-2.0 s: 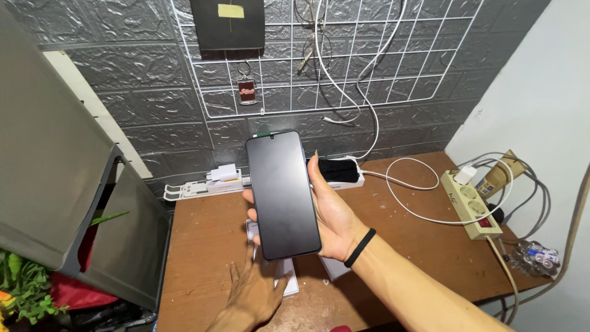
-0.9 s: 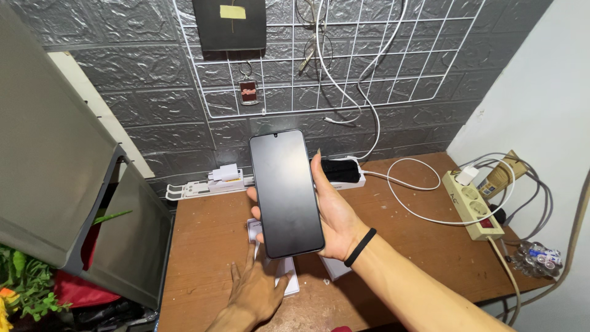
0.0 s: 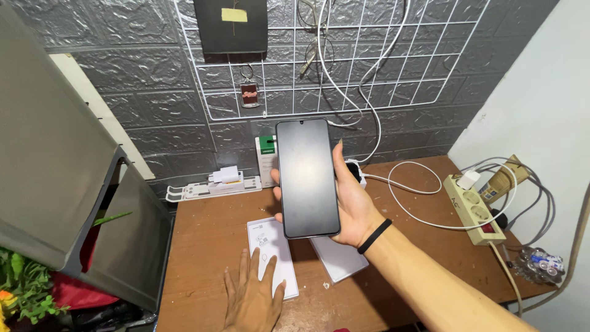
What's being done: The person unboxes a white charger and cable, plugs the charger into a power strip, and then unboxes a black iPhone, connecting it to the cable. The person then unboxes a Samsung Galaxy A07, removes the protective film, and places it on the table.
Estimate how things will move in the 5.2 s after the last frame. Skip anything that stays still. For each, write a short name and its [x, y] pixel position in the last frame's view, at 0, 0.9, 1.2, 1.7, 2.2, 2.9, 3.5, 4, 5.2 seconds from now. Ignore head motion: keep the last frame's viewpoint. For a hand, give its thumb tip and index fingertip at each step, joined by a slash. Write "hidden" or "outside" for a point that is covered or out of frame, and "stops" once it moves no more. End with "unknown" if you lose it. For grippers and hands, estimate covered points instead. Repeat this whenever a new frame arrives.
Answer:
black Samsung Galaxy phone: [307, 178] [305, 185] [312, 187] [315, 188] [318, 187] [325, 177] [328, 186] [332, 208] [318, 221]
white cardboard accessory box: [273, 255] [273, 255] [273, 255] [273, 255] [273, 255] [282, 241] [273, 243] [263, 250] [259, 238]
left hand: [282, 283]/[272, 255] [270, 264]/[263, 246] [272, 261]/[272, 238] [286, 291]/[284, 251] [291, 278]/[267, 236] [289, 276]/[273, 237] [278, 274]/[289, 236] [269, 271]/[284, 249] [287, 271]/[283, 239]
right hand: [341, 144]/[283, 155] [337, 148]/[280, 162] [342, 151]/[286, 166] [343, 156]/[289, 170] [345, 159]/[293, 173] [344, 159]/[294, 172] [350, 156]/[307, 177] [348, 190]/[340, 191] [332, 208]/[339, 207]

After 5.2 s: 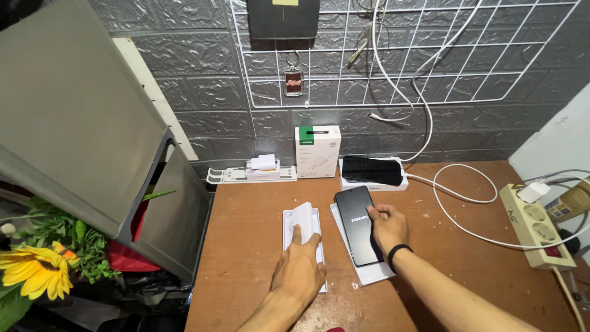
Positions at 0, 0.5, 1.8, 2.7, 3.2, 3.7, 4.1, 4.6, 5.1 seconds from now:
black Samsung Galaxy phone: [360, 225] [345, 219] stops
white cardboard accessory box: [302, 242] [298, 242] [301, 219] [299, 215] [298, 217] [300, 215] [303, 222] stops
left hand: [317, 269]/[316, 235] [317, 267]/[297, 240] [278, 205]/[297, 206] [292, 197]/[286, 203] [287, 197]/[288, 203] [312, 203]/[278, 197] [283, 195]/[293, 197] [272, 198]/[300, 200] [266, 200]/[293, 201]
right hand: [369, 208]/[376, 209] [301, 238]/[310, 245] [310, 214]/[304, 209] [310, 204]/[307, 208] [313, 203]/[307, 207] [314, 202]/[307, 207] [319, 211]/[323, 199] [308, 219]/[321, 196] [331, 208]/[331, 196]

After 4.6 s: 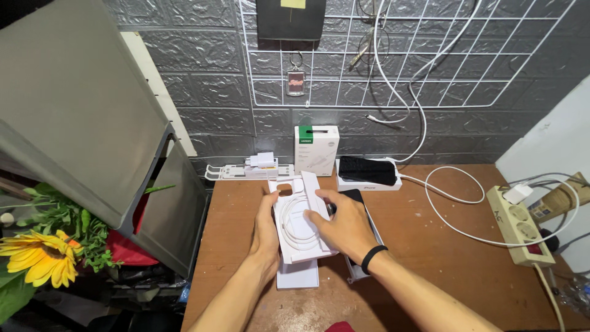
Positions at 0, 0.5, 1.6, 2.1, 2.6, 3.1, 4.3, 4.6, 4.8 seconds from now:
white cardboard accessory box: [301, 220] [303, 222] [308, 228] [307, 226] [313, 227] [316, 236] [320, 238] [321, 241] [315, 241]
coiled white USB cable: [299, 222] [299, 222] [299, 222] [303, 229] [311, 226] [374, 192] [420, 248] stops
left hand: [273, 194]/[300, 197] [267, 196]/[293, 197] [271, 200]/[297, 199] [272, 196]/[298, 196] [278, 199]/[303, 201] [290, 205]/[311, 211] [295, 208]/[314, 215] [297, 207]/[313, 212] [291, 207]/[308, 210]
right hand: [308, 214]/[320, 193] [330, 204]/[330, 193] [319, 215]/[318, 197] [324, 216]/[326, 209] [323, 203]/[325, 199] [381, 198]/[373, 197] [385, 204]/[386, 201] [313, 238]/[315, 236] [305, 240]/[311, 239]

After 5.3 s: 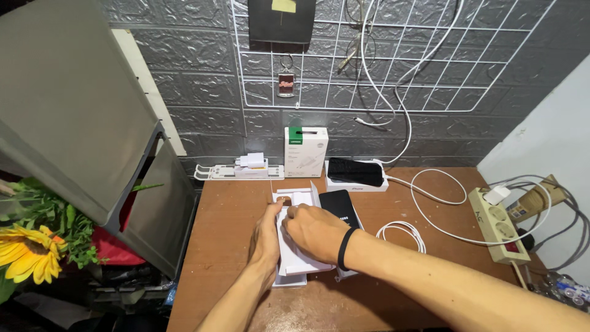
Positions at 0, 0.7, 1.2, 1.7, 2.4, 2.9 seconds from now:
white cardboard accessory box: [301, 234] [294, 234] [289, 235] [293, 229] [299, 215] [299, 211]
left hand: [276, 203]/[294, 204] [274, 208]/[286, 210] [284, 215]/[281, 216] [297, 213]/[279, 212] [294, 206]/[279, 194] [293, 200]/[282, 190]
right hand: [292, 235]/[297, 233] [360, 209]/[358, 212] [366, 263]/[369, 264] [345, 225]/[342, 220] [312, 220]/[318, 204] [311, 217]/[319, 192]

